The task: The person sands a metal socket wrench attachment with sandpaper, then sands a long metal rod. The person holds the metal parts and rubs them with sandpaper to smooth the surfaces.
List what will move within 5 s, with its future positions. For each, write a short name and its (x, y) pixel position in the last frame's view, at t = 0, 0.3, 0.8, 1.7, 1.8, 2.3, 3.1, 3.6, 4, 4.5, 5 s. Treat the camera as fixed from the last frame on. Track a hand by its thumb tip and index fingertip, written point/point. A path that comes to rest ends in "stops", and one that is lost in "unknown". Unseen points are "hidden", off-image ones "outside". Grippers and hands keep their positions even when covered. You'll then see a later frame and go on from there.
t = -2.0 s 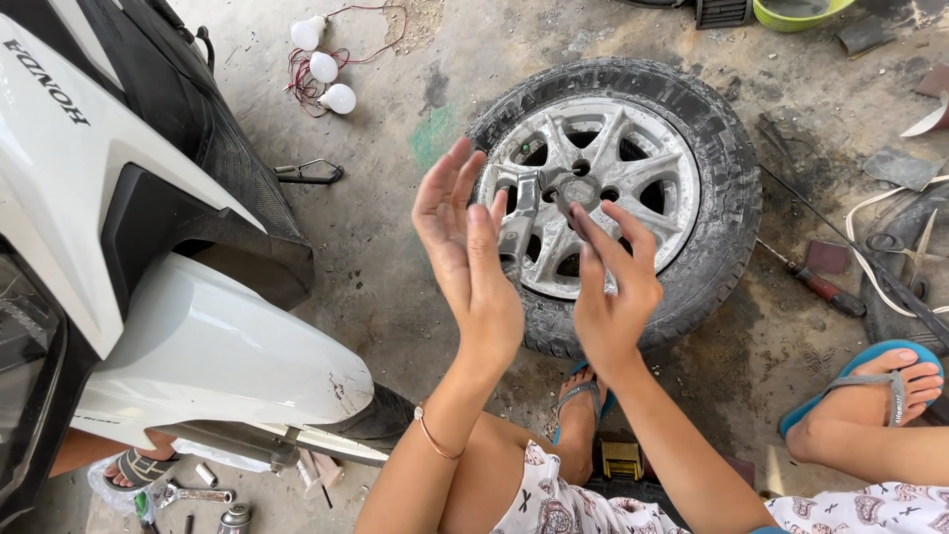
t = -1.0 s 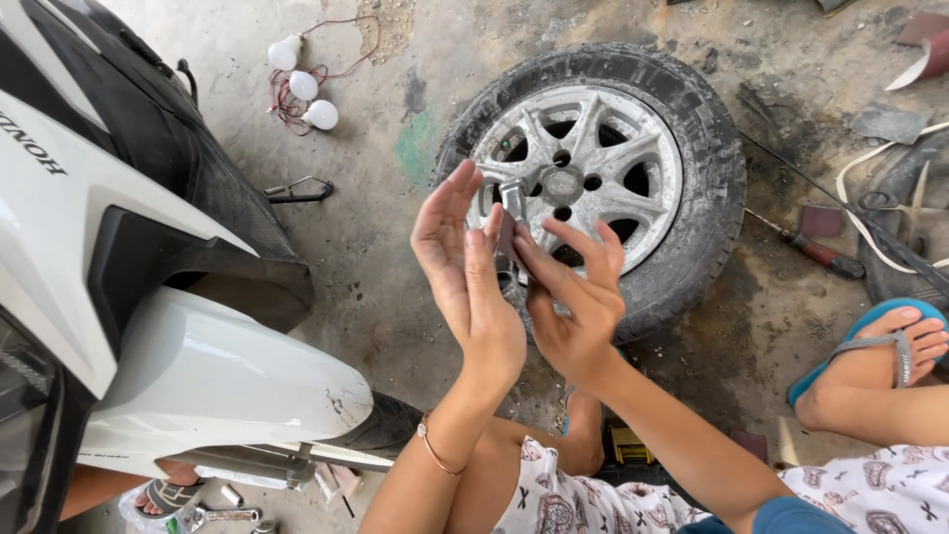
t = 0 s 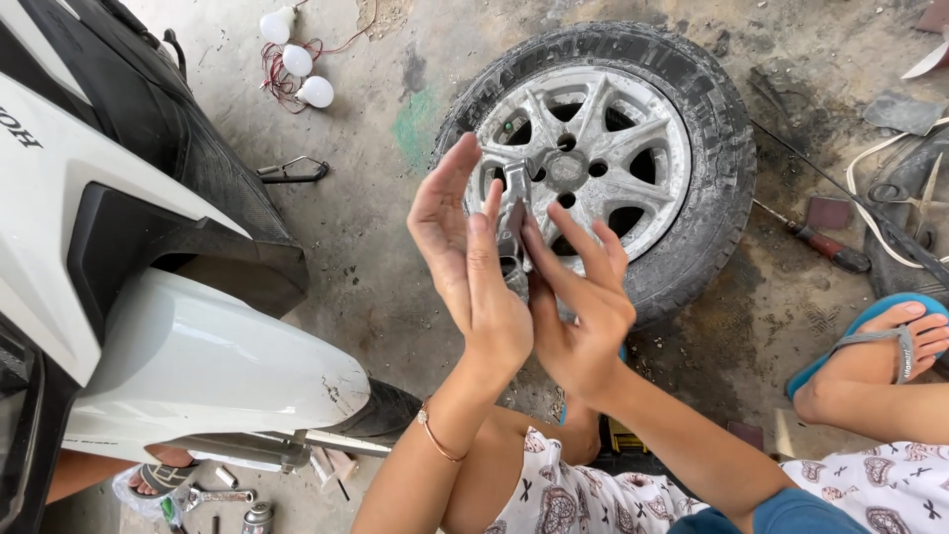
metal socket wrench with long rod: (515, 202) (525, 204) (523, 200) (534, 198) (528, 198) (512, 204) (510, 216) (508, 218) (513, 219) (519, 214) (521, 207)
small maroon sandpaper piece: (519, 223) (532, 233) (532, 229) (531, 243) (536, 201) (508, 238) (505, 265) (503, 254) (522, 218) (523, 206) (515, 224)
left hand: (471, 215)/(448, 166) (490, 224)/(469, 173) (490, 213)/(472, 157) (477, 224)/(478, 173) (460, 226)/(459, 179) (451, 234)/(452, 188) (445, 245)/(456, 199) (458, 242)/(425, 183) (455, 241)/(393, 196) (458, 238)/(411, 191) (442, 235)/(406, 189)
right hand: (536, 266)/(526, 239) (547, 275)/(539, 248) (547, 257)/(535, 233) (538, 275)/(533, 253) (548, 243)/(539, 214) (527, 265)/(514, 239) (519, 294)/(509, 267) (518, 296)/(508, 264) (528, 260)/(523, 230) (536, 247)/(529, 212) (520, 262)/(515, 235)

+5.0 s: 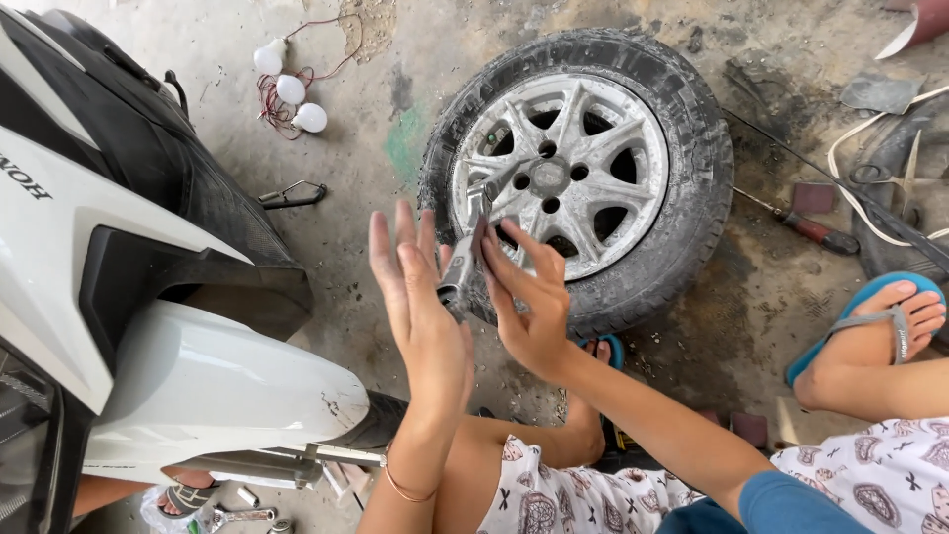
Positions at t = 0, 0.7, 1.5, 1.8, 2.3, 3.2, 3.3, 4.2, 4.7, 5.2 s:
metal socket wrench with long rod: (474, 223) (449, 241) (477, 259) (516, 240) (520, 222) (490, 219) (487, 225) (492, 235) (471, 241) (464, 217)
small maroon sandpaper piece: (480, 237) (570, 224) (650, 248) (646, 251) (639, 267) (474, 240) (467, 241) (469, 279) (551, 200) (555, 182)
left hand: (399, 256)/(371, 216) (394, 261)/(329, 225) (516, 276)/(480, 250) (573, 316)/(504, 265) (478, 255)/(501, 233) (408, 246)/(438, 204) (403, 249)/(428, 202) (397, 257)/(412, 223) (432, 259)/(403, 229) (468, 244)/(416, 189)
right hand: (489, 272)/(480, 247) (583, 243)/(570, 229) (665, 265)/(651, 262) (662, 265)/(650, 269) (648, 281)/(649, 303) (500, 259)/(477, 239) (506, 265)/(472, 243) (492, 311)/(473, 295) (565, 222)/(556, 196) (569, 190)/(573, 140)

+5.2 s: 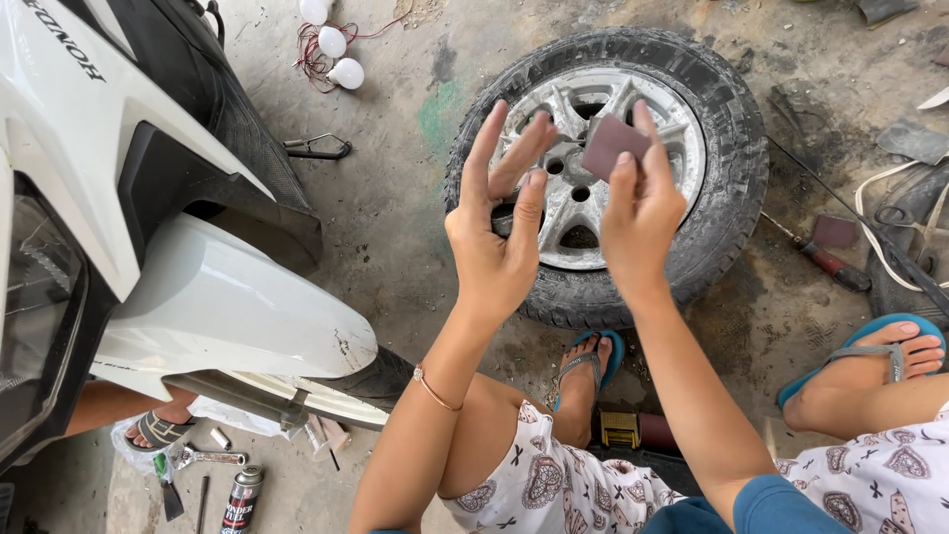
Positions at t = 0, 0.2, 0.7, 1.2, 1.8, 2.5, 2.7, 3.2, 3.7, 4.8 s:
metal socket wrench with long rod: (543, 148) (541, 152) (538, 134) (553, 138) (557, 138) (533, 153) (542, 162) (527, 186) (519, 166) (554, 118)
small maroon sandpaper piece: (614, 148) (547, 170) (549, 150) (561, 165) (558, 188) (573, 214) (549, 185) (636, 188) (587, 165) (522, 193)
left hand: (539, 178)/(502, 111) (551, 176)/(495, 104) (538, 166)/(478, 99) (550, 177)/(493, 110) (555, 180)/(498, 107) (545, 174)/(475, 100) (584, 190)/(513, 103) (548, 170)/(531, 117) (506, 166)/(557, 137) (507, 143)/(497, 97)
right hand: (627, 157)/(640, 109) (553, 223)/(547, 173) (550, 191)/(548, 145) (562, 195)/(561, 151) (575, 234)/(554, 191) (593, 213)/(571, 204) (536, 236)/(532, 208) (654, 176)/(641, 171) (578, 174)/(575, 154) (525, 251)/(531, 189)

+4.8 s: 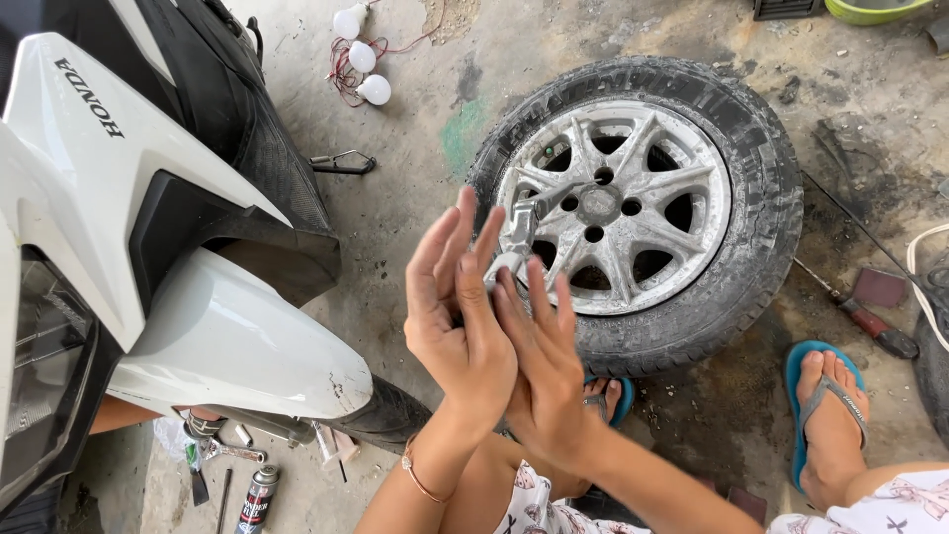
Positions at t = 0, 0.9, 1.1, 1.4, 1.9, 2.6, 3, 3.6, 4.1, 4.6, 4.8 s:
metal socket wrench with long rod: (519, 242) (545, 254) (534, 252) (516, 257) (487, 267) (479, 274) (483, 275) (476, 265) (482, 263) (480, 263) (478, 255)
small maroon sandpaper piece: (497, 294) (518, 300) (540, 259) (527, 275) (527, 263) (508, 274) (496, 301) (489, 287) (470, 291) (505, 257) (482, 277)
left hand: (469, 264)/(459, 220) (494, 285)/(481, 221) (490, 275)/(457, 210) (476, 311)/(451, 211) (475, 300)/(451, 216) (460, 296)/(440, 218) (452, 294)/(437, 225) (424, 268)/(435, 212) (410, 266)/(424, 213) (402, 262)/(410, 212) (411, 261)/(420, 208)
right hand: (496, 354)/(505, 292) (516, 360)/(523, 304) (535, 294)/(542, 251) (526, 306)/(531, 257) (517, 294)/(534, 245) (510, 305)/(503, 260) (490, 329)/(494, 281) (488, 314)/(483, 279) (486, 321)/(464, 282) (517, 280)/(501, 243) (495, 298)/(475, 268)

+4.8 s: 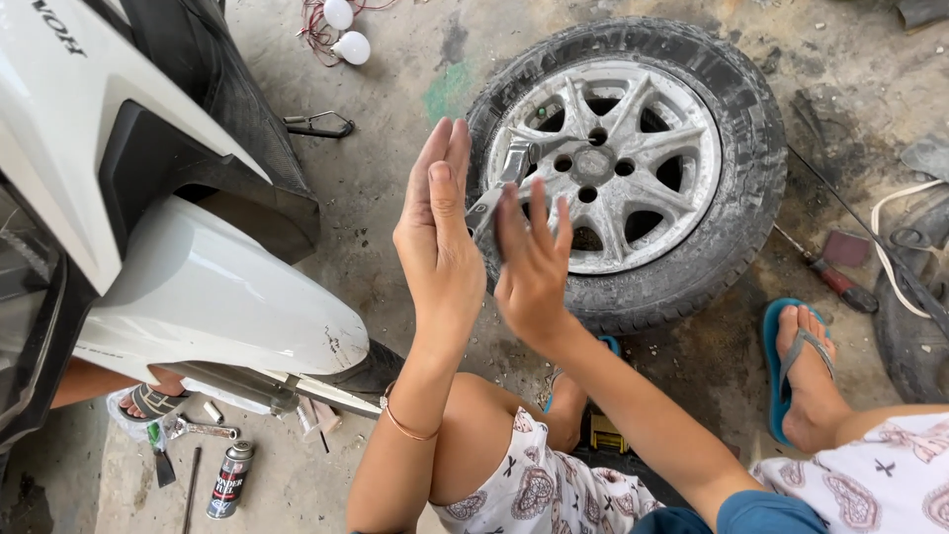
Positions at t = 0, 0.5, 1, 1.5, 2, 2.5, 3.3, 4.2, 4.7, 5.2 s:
metal socket wrench with long rod: (510, 174) (532, 180) (559, 188) (581, 170) (568, 146) (538, 150) (501, 168) (544, 185) (555, 208) (534, 193)
small maroon sandpaper piece: (500, 212) (528, 200) (560, 187) (558, 206) (529, 223) (533, 175) (490, 218) (546, 169) (633, 172) (531, 238)
left hand: (442, 177)/(448, 125) (556, 195)/(553, 120) (519, 294)/(564, 303) (470, 309)/(546, 316) (450, 268)/(526, 294) (402, 233)/(479, 284) (371, 212)/(444, 285) (434, 199)/(508, 277) (524, 226)/(570, 288) (492, 194)/(486, 139)
right hand: (510, 237)/(496, 199) (521, 273)/(545, 216) (549, 225)/(552, 171) (556, 239)/(554, 192) (542, 258)/(520, 220) (555, 202)/(531, 161) (508, 229)/(486, 195) (556, 190)/(543, 150) (633, 186)/(622, 180) (537, 261)/(537, 216)

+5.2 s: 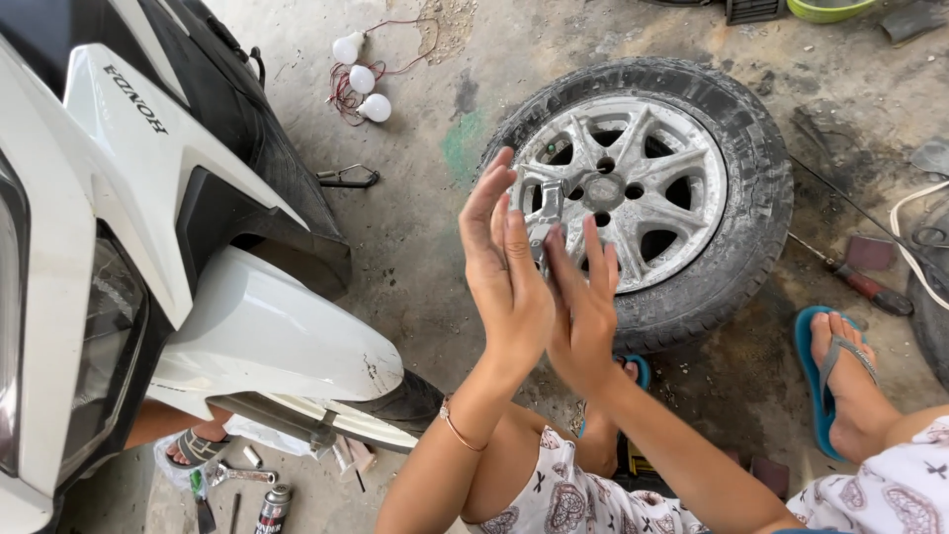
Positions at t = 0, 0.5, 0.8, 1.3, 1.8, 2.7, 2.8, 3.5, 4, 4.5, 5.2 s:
metal socket wrench with long rod: (546, 212) (547, 194) (551, 198) (554, 204) (549, 210) (569, 208) (571, 206) (543, 196) (540, 207) (541, 207) (534, 213)
small maroon sandpaper piece: (547, 255) (551, 205) (563, 198) (549, 237) (563, 215) (577, 230) (579, 208) (549, 226) (533, 252) (545, 228) (534, 252)
left hand: (510, 215)/(502, 170) (511, 201)/(497, 144) (500, 191)/(489, 135) (509, 208)/(503, 156) (509, 209)/(498, 154) (551, 217)/(544, 159) (542, 210)/(532, 152) (494, 202)/(478, 149) (502, 217)/(484, 165) (496, 215)/(478, 163) (483, 228)/(462, 171)
right hand: (554, 277)/(551, 235) (553, 237)/(553, 189) (563, 227)/(569, 182) (547, 272)/(545, 226) (562, 235)/(570, 195) (573, 251)/(584, 210) (583, 230)/(586, 187) (553, 246)/(550, 204) (548, 274)/(533, 234) (556, 247)/(545, 213) (546, 273)/(533, 235)

